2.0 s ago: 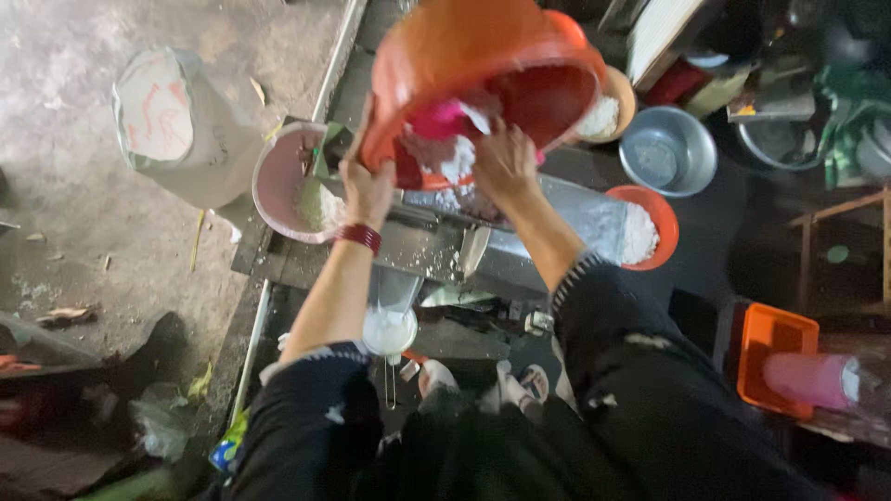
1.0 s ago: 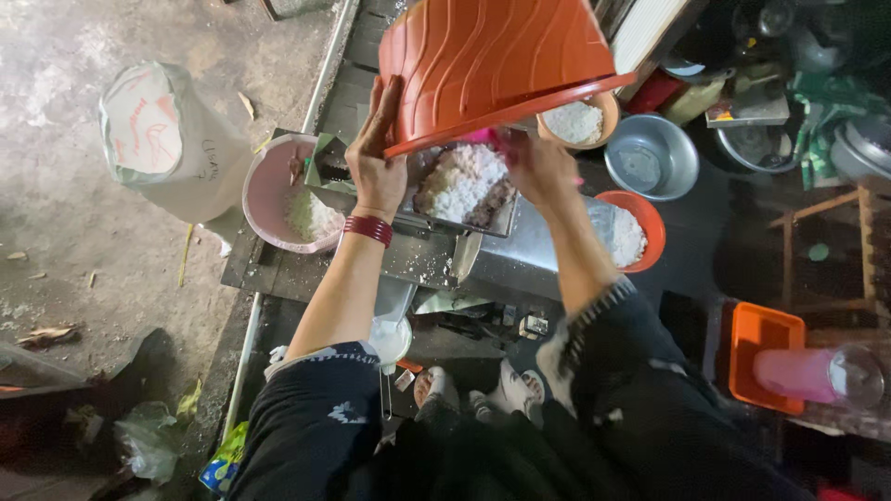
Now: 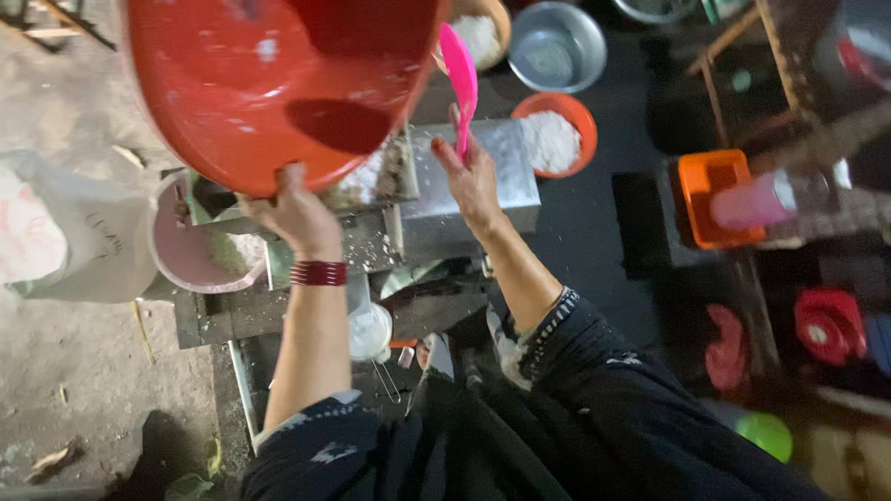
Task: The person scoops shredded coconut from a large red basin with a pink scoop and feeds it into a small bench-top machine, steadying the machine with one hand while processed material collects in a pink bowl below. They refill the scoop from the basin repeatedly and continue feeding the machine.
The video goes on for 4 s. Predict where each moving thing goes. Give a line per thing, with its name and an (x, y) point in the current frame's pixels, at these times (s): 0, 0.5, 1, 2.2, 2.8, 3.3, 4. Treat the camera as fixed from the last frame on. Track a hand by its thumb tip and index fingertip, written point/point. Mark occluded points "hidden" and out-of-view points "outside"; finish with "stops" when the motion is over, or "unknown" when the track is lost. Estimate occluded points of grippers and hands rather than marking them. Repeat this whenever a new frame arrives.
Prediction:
large red plastic basin: (278, 77) (571, 119) (662, 269) outside (609, 397) (512, 324) (399, 333)
pink plastic scoop: (462, 86) (665, 185) (702, 354) outside (639, 481) (608, 354) (393, 167)
left hand: (285, 165)/(244, 167) (498, 234)/(452, 176) (343, 215)/(253, 167) (444, 408)/(423, 340) (327, 200)/(247, 136) (354, 204)/(272, 134) (378, 213)/(304, 144)
right hand: (439, 137)/(450, 104) (604, 199)/(615, 180) (664, 318)/(652, 314) outside (624, 433)/(616, 421) (583, 334)/(580, 331) (418, 209)/(422, 186)

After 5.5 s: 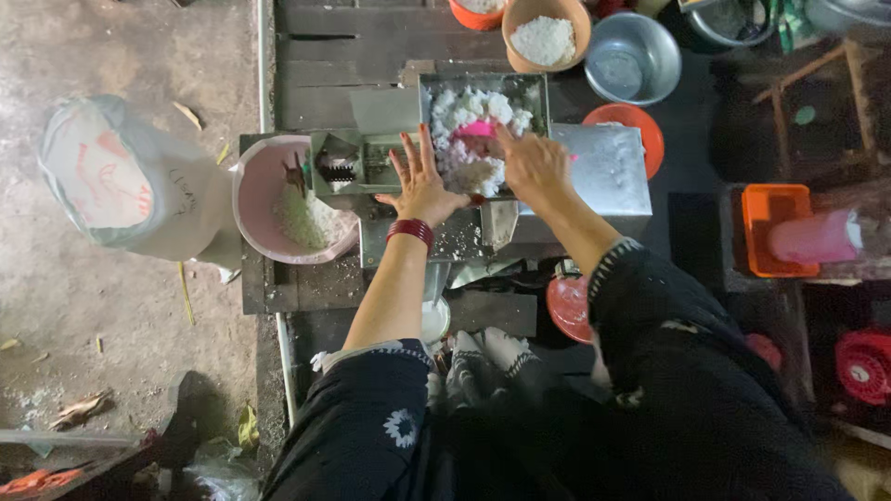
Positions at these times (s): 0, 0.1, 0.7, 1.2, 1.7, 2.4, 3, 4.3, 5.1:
pink plastic scoop: (483, 131) (485, 141) (490, 160) (490, 125) (495, 146) (484, 137) (481, 163) (497, 132) (485, 127)
right hand: (516, 154)/(498, 124) (504, 156)/(495, 135) (508, 168)/(514, 175) (508, 141)/(510, 137) (517, 147)/(516, 147) (503, 152)/(504, 151) (501, 166)/(506, 169) (528, 151)/(530, 153) (500, 147)/(503, 151)

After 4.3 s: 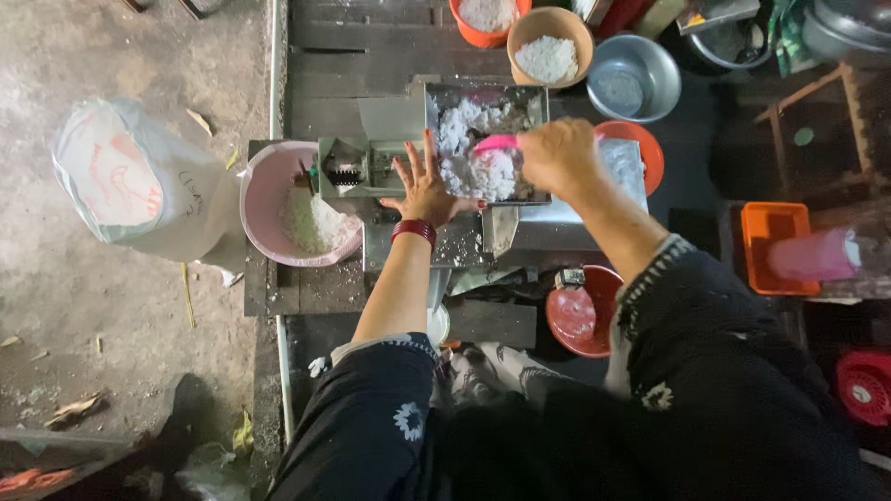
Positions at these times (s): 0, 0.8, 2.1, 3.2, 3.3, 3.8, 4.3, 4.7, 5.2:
pink plastic scoop: (500, 143) (488, 139) (489, 146) (497, 140) (484, 173) (493, 127) (521, 93) (477, 101) (515, 100)
right hand: (530, 162)/(531, 164) (503, 158)/(505, 162) (512, 157)/(512, 155) (521, 150)/(522, 151) (516, 176)/(521, 177) (508, 143)/(508, 137) (530, 125)/(533, 132) (499, 128)/(497, 122) (528, 126)/(530, 124)

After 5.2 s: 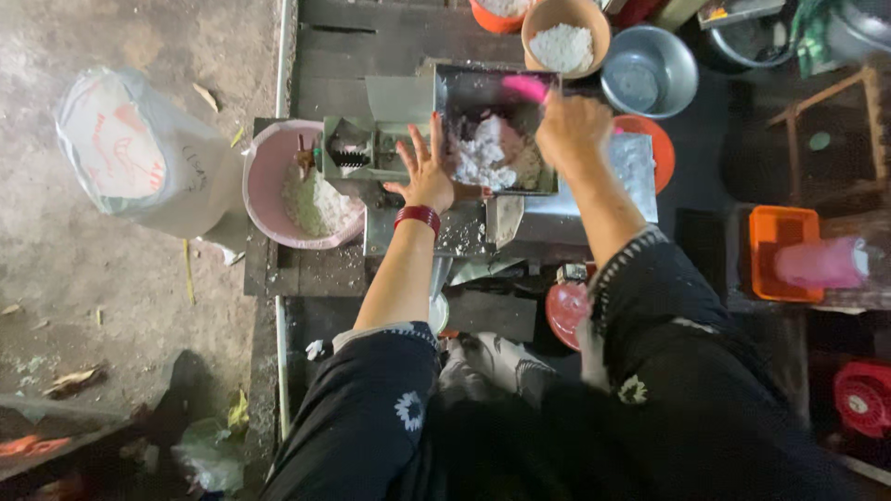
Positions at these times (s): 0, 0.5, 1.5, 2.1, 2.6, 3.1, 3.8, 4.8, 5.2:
pink plastic scoop: (529, 89) (477, 184) (522, 138) (496, 158) (493, 154) (494, 152) (509, 127) (490, 142) (486, 135)
batch of shredded coconut: (489, 153) (483, 149) (495, 152) (484, 138) (472, 130) (472, 135) (482, 162) (483, 141) (472, 155)
left hand: (487, 193)/(434, 114) (477, 217)/(432, 119) (483, 198)/(433, 121) (462, 190)/(433, 109) (464, 188)/(433, 111) (480, 193)/(431, 115) (485, 181)/(431, 113) (467, 187)/(430, 105) (473, 188)/(430, 106)
right hand: (541, 117)/(543, 115) (517, 185)/(520, 188) (553, 156)/(552, 158) (508, 147)/(510, 149) (510, 168)/(513, 173) (517, 166)/(521, 168) (534, 140)/(535, 145) (507, 155)/(509, 159) (506, 151)/(510, 154)

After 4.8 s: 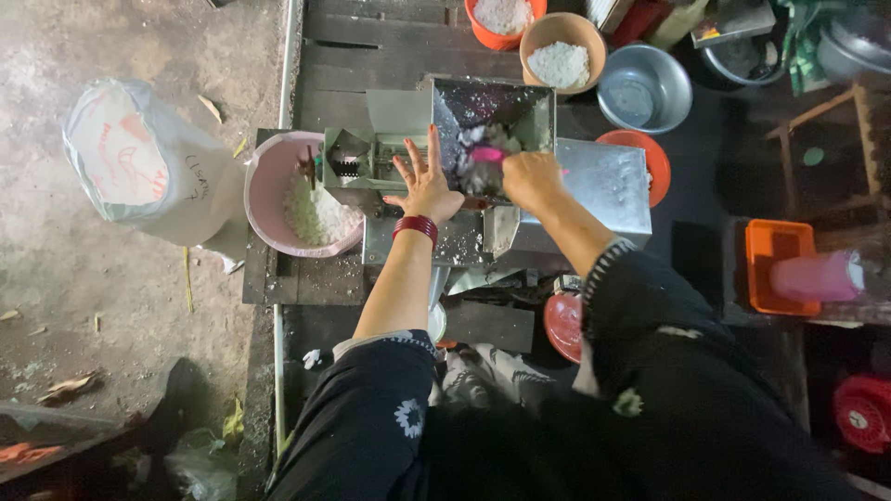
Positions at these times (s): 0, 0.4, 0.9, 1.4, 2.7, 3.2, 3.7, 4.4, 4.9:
pink plastic scoop: (490, 154) (486, 148) (502, 162) (491, 180) (472, 124) (493, 148) (543, 156) (520, 118) (514, 132)
batch of shredded coconut: (483, 153) (472, 167) (477, 167) (466, 159) (433, 158) (433, 158) (433, 158) (484, 150) (487, 168)
left hand: (467, 198)/(431, 118) (473, 199)/(431, 119) (456, 199)/(435, 123) (473, 189)/(434, 119) (311, 256)/(285, 261) (320, 250)/(319, 248) (291, 252)/(280, 259) (342, 272)/(320, 267) (497, 211)/(442, 121)
right hand: (506, 167)/(508, 171) (505, 163)/(510, 167) (523, 177)/(525, 179) (514, 179)/(519, 182) (492, 173)/(487, 179) (497, 205)/(495, 178) (540, 213)/(538, 187) (546, 168)/(539, 135) (538, 153)/(538, 150)

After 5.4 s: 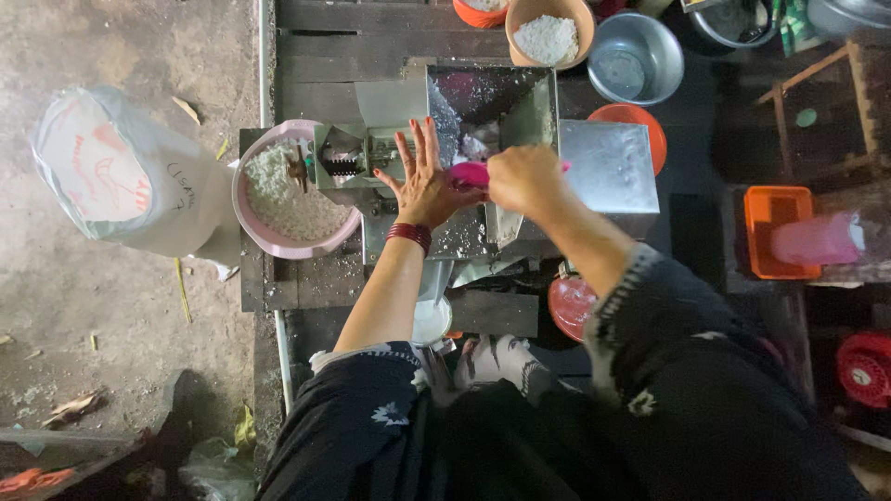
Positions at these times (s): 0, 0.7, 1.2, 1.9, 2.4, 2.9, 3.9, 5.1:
pink plastic scoop: (471, 174) (487, 163) (480, 139) (490, 142) (493, 155) (502, 130) (491, 152) (478, 173)
batch of shredded coconut: (473, 147) (478, 140) (475, 153) (473, 128) (477, 146) (478, 161) (477, 128) (474, 146)
right hand: (503, 175)/(509, 175) (509, 169)/(513, 173) (505, 152)/(508, 156) (517, 155)/(519, 160) (522, 167)/(524, 168) (526, 150)/(535, 156) (521, 158)/(523, 160) (512, 171)/(523, 166)

